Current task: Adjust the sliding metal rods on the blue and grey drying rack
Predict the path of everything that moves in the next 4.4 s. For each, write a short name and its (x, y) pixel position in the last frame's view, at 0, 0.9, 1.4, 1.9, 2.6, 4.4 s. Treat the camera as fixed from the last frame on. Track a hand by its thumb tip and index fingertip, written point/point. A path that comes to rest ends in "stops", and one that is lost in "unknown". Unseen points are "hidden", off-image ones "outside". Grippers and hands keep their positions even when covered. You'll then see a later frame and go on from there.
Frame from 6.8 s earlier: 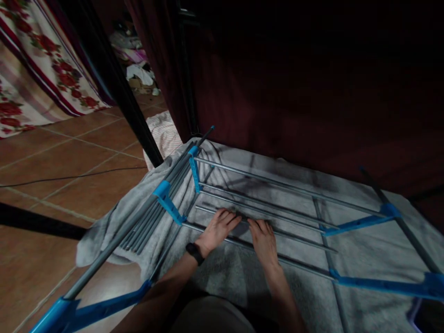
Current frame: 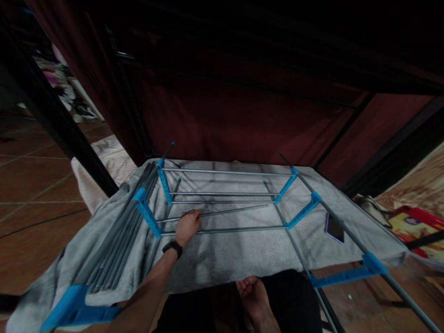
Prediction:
grey metal rod: (215, 213) (215, 213) (219, 213) (216, 214) (228, 215) (228, 213)

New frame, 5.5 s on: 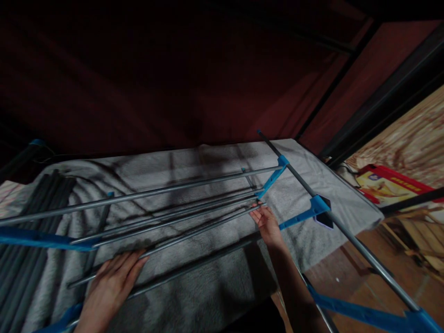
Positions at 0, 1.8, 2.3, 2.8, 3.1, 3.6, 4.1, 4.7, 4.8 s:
grey metal rod: (191, 234) (199, 236) (200, 235) (199, 236) (197, 235) (191, 234) (192, 232) (192, 233) (196, 231)
left hand: (134, 272)/(147, 259) (159, 253)/(164, 250) (162, 254)/(166, 250) (163, 254)/(163, 252) (162, 253)/(162, 252) (158, 252)/(162, 245) (158, 252)/(160, 244) (155, 254)/(157, 248) (154, 253)/(157, 247)

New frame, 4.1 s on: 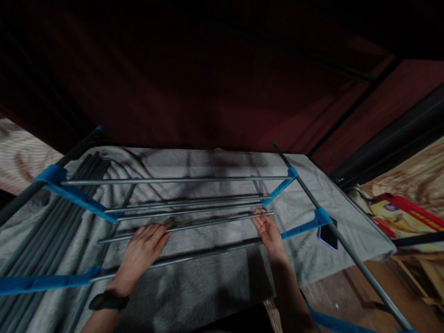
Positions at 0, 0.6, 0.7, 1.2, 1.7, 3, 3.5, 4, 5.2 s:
grey metal rod: (200, 224) (200, 225) (203, 224) (202, 223) (203, 222) (215, 225) stops
left hand: (169, 235)/(171, 229) (167, 236)/(168, 232) (165, 235)/(168, 230) (152, 231)/(156, 225) (136, 230)/(138, 223) (130, 244)/(138, 231) (137, 243)/(142, 232) (149, 238)/(154, 232) (158, 239)/(166, 233)

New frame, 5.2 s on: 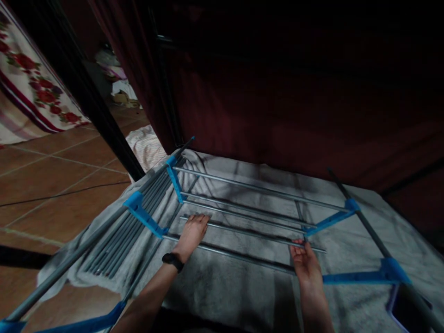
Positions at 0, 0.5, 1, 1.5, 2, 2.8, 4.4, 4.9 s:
grey metal rod: (250, 233) (249, 234) (243, 230) (247, 231) (246, 232) (240, 236) (247, 239) (248, 239)
left hand: (205, 225)/(210, 223) (208, 226)/(211, 225) (209, 231)/(214, 228) (214, 232)/(221, 232) stops
right hand: (305, 242)/(304, 243) (304, 244)/(305, 244) (304, 239)/(305, 241) (303, 240)/(300, 240) (305, 239)/(302, 242) (307, 250)/(308, 253) (303, 258)/(303, 250) (299, 253)/(300, 248)

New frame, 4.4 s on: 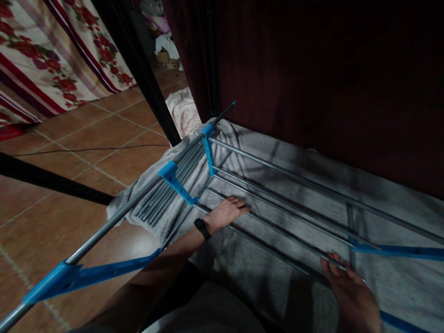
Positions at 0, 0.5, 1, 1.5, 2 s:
grey metal rod: (275, 228) (277, 228) (279, 226) (376, 244) (288, 197)
left hand: (242, 211)/(249, 211) (244, 213)/(249, 212) (243, 209)/(249, 211) (249, 209)/(256, 194) (249, 223)/(260, 221)

